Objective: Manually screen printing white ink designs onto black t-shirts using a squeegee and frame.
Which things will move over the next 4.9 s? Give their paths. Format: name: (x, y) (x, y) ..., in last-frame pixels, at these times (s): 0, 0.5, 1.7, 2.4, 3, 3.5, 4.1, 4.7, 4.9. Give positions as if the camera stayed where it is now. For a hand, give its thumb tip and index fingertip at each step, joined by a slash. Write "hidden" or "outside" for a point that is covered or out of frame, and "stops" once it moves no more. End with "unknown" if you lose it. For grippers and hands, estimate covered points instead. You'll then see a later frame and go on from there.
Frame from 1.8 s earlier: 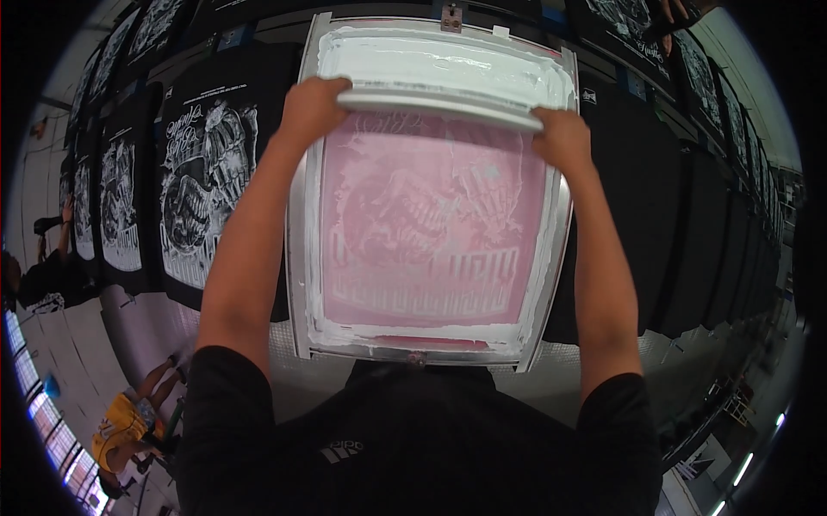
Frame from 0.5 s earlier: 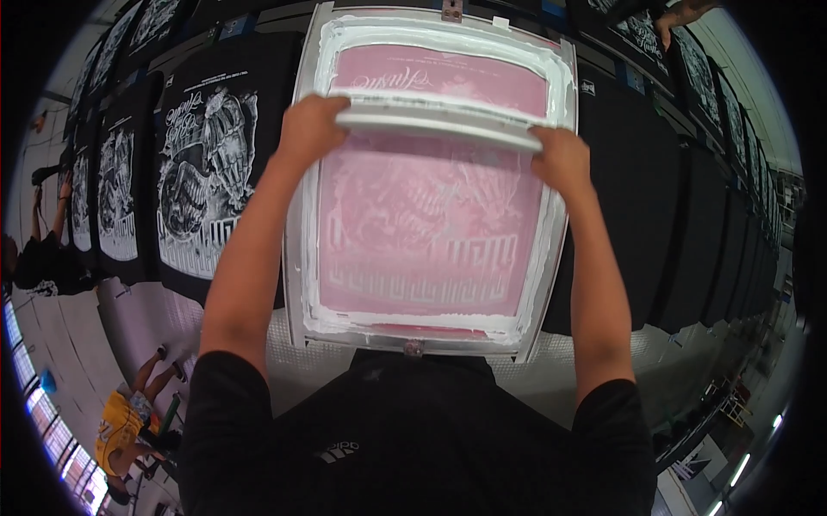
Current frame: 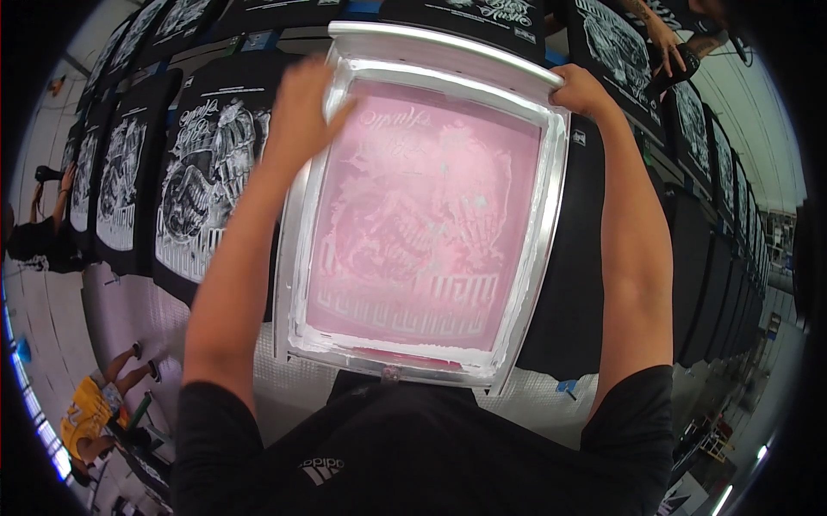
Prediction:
aluminum-handled squeegee: (450, 49) (432, 52) (445, 117) (413, 275) (396, 379) (445, 125) (401, 369) (428, 239) (451, 129)
left hand: (356, 114)/(344, 93) (391, 394)/(388, 397) (380, 296)/(368, 290) (317, 277)/(323, 255) (313, 365)/(320, 353) (356, 118)/(361, 98) (312, 357)/(316, 343) (330, 233)/(338, 213) (366, 122)/(368, 103)
right hand: (555, 100)/(544, 82) (498, 84)/(487, 66) (486, 134)/(474, 121) (510, 300)/(505, 287) (482, 390)/(477, 370) (536, 158)/(530, 141) (496, 381)/(488, 364) (519, 273)/(516, 253) (541, 170)/(535, 153)

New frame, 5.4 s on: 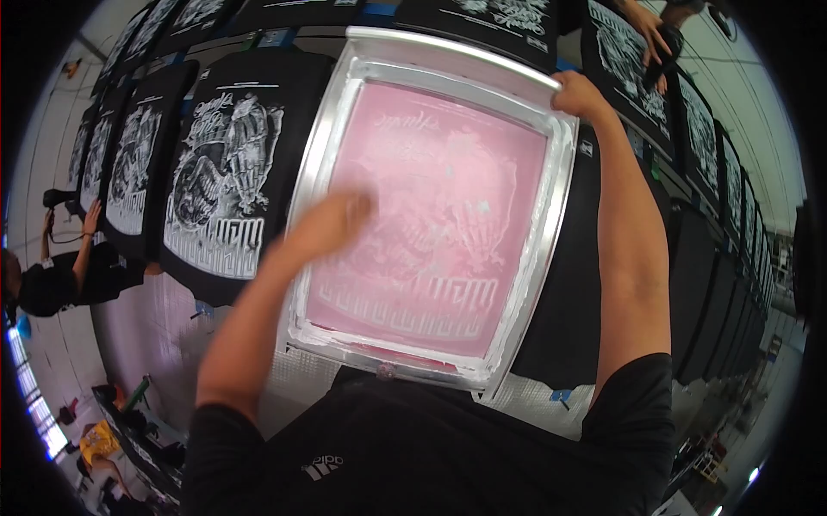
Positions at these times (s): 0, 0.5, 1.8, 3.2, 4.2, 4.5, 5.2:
aluminum-handled squeegee: (459, 54) (443, 65) (413, 311) (475, 298) (526, 163) (503, 229) (467, 354)
aluminum screen printing frame with pink mesh: (429, 212) (429, 212) (430, 214) (480, 228) (487, 235) stops
left hand: (362, 223)/(360, 214) (388, 387)/(387, 388) (274, 278)/(276, 268) (373, 270)/(369, 262) (461, 150)/(467, 139) (439, 222)/(450, 205) (406, 346)/(416, 336)
right hand: (557, 105)/(549, 87) (509, 103)/(494, 83) (501, 352)/(508, 335) (535, 330)/(541, 320) (577, 200)/(575, 189) (558, 254)/(557, 242) (519, 370)/(518, 356)

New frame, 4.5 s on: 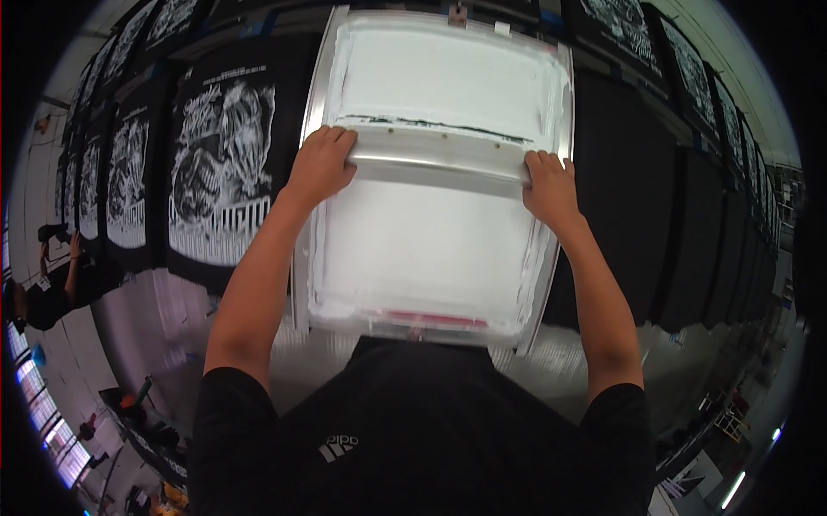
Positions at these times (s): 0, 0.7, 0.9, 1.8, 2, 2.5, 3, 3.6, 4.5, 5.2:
aluminum-handled squeegee: (439, 155) (423, 340) (429, 282) (428, 308) (425, 327) (449, 162) (465, 25) (440, 22) (446, 265) (462, 40)
left hand: (347, 164)/(353, 139) (337, 336)/(342, 322) (335, 278)/(342, 262) (330, 299)/(337, 279) (334, 333)/(341, 316) (349, 165)/(355, 142) (381, 27)/(368, 9) (426, 360)/(424, 365) (423, 350)/(417, 357) (376, 46)/(379, 28)
right hand: (536, 179)/(530, 162) (509, 353)/(503, 334) (519, 304)/(514, 282) (533, 319)/(524, 299) (518, 344)/(510, 323) (542, 196)/(536, 175) (565, 64)/(554, 48) (513, 43)/(497, 29) (503, 278)/(490, 260) (546, 73)/(536, 52)

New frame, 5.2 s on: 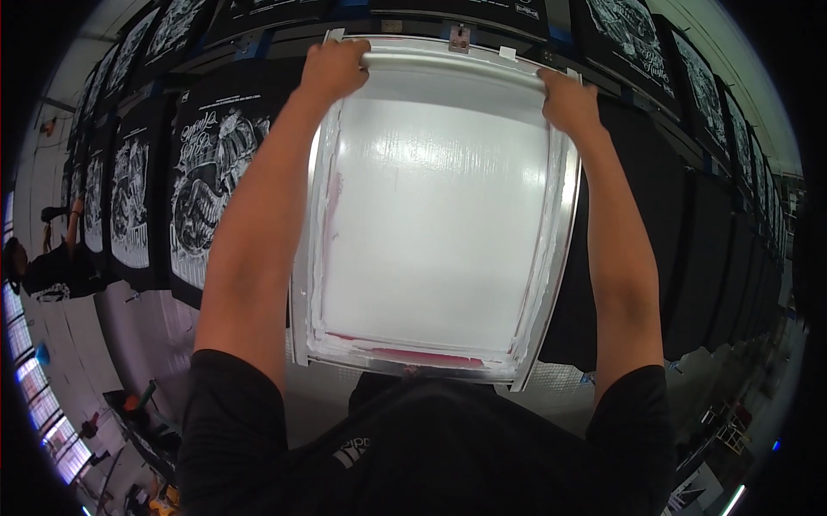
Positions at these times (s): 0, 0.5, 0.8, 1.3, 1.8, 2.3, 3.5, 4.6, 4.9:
aluminum-handled squeegee: (455, 64) (415, 359) (414, 367) (437, 187) (442, 166) (416, 372) (446, 40) (413, 372) (421, 336)
left hand: (363, 74)/(366, 54) (329, 352)/(332, 336) (331, 370)/(335, 355) (340, 191)/(346, 170) (339, 174)/(333, 156) (333, 368)/(338, 357) (401, 387)/(392, 391) (414, 374)/(403, 379) (302, 342)/(300, 336)
right hand: (546, 98)/(536, 75) (511, 372)/(504, 357) (500, 388)/(493, 370) (535, 220)/(529, 197) (558, 210)/(547, 186) (502, 388)/(496, 365) (548, 77)/(537, 59) (465, 386)/(460, 372) (511, 361)/(519, 341)

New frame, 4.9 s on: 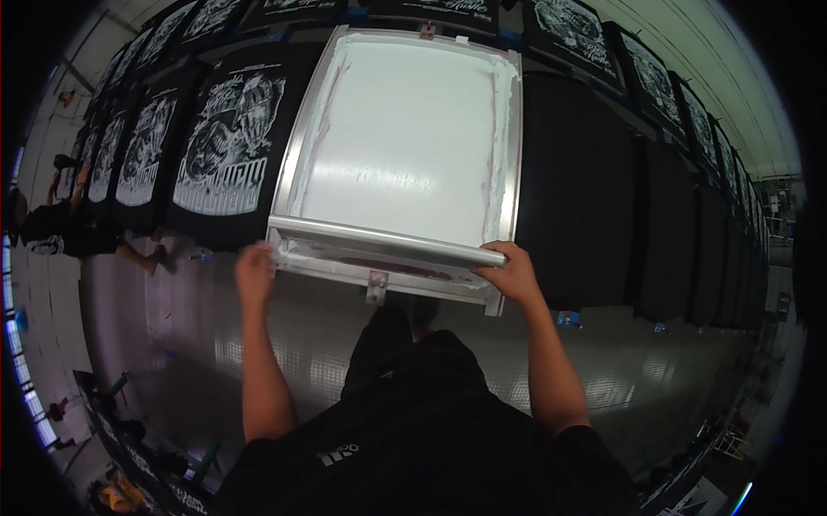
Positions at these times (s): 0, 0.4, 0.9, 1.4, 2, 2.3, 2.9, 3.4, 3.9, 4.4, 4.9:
aluminum-handled squeegee: (388, 243) (408, 234) (581, 277) (580, 261) (575, 255) (569, 287) (604, 143) (597, 213) (583, 309) (591, 194) (600, 127)
aluminum screen printing frame with pink mesh: (402, 161) (414, 163) (567, 205) (564, 204) (563, 193) (562, 200) stops
left hand: (277, 253)/(277, 254) (276, 223)/(287, 226) (477, 251)/(469, 244) (479, 245)/(466, 241) (480, 239)/(468, 236) (536, 267)/(523, 248) (546, 128)/(545, 114) (536, 205)/(543, 188) (522, 315)/(531, 300) (528, 183)/(535, 167) (554, 119)/(544, 104)
right hand: (476, 270)/(482, 252) (506, 253)/(509, 241) (642, 296)/(643, 286) (641, 282)/(641, 272) (635, 281)/(634, 271) (637, 307)/(637, 295) (650, 175)/(646, 165) (644, 237)/(641, 225) (630, 325)/(627, 311) (636, 220)/(633, 207) (644, 164)/(637, 152)

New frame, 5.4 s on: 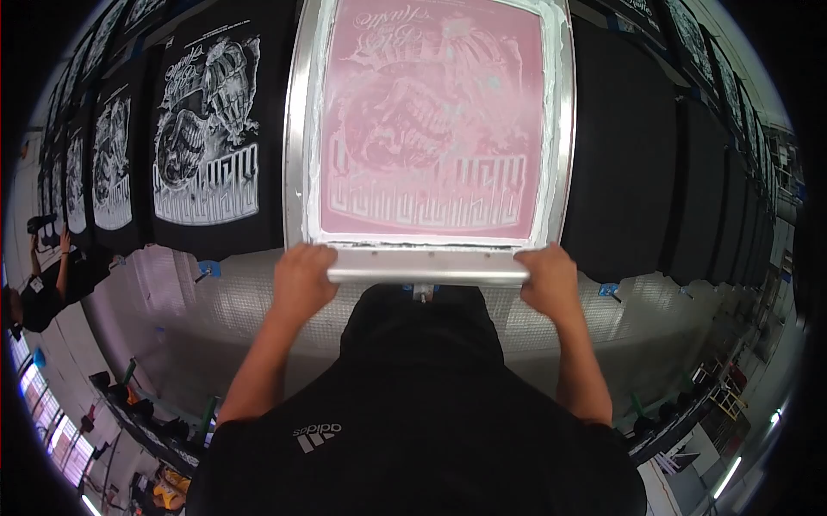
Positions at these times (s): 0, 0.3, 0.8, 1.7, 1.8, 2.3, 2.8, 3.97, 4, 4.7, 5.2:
aluminum-handled squeegee: (429, 267) (432, 176) outside outside (443, 50) (432, 260) (438, 17) (428, 283) (429, 286) outside (426, 272)
left hand: (329, 281)/(333, 266) (325, 184)/(331, 162) outside (426, 302)/(421, 312) (428, 301)/(423, 310) (426, 298)/(419, 304) (403, 163)/(383, 156) (333, 283)/(336, 265) (335, 283)/(339, 266) outside (327, 274)/(332, 258)
right hand: (528, 288)/(519, 264) (536, 202)/(528, 180) (546, 11)/outside (501, 15)/outside (508, 67)/(486, 48) (496, 265)/(481, 246) (485, 24)/(470, 9) (525, 297)/(516, 274) (525, 296)/(515, 272) (541, 18)/(530, 2) (533, 284)/(520, 260)

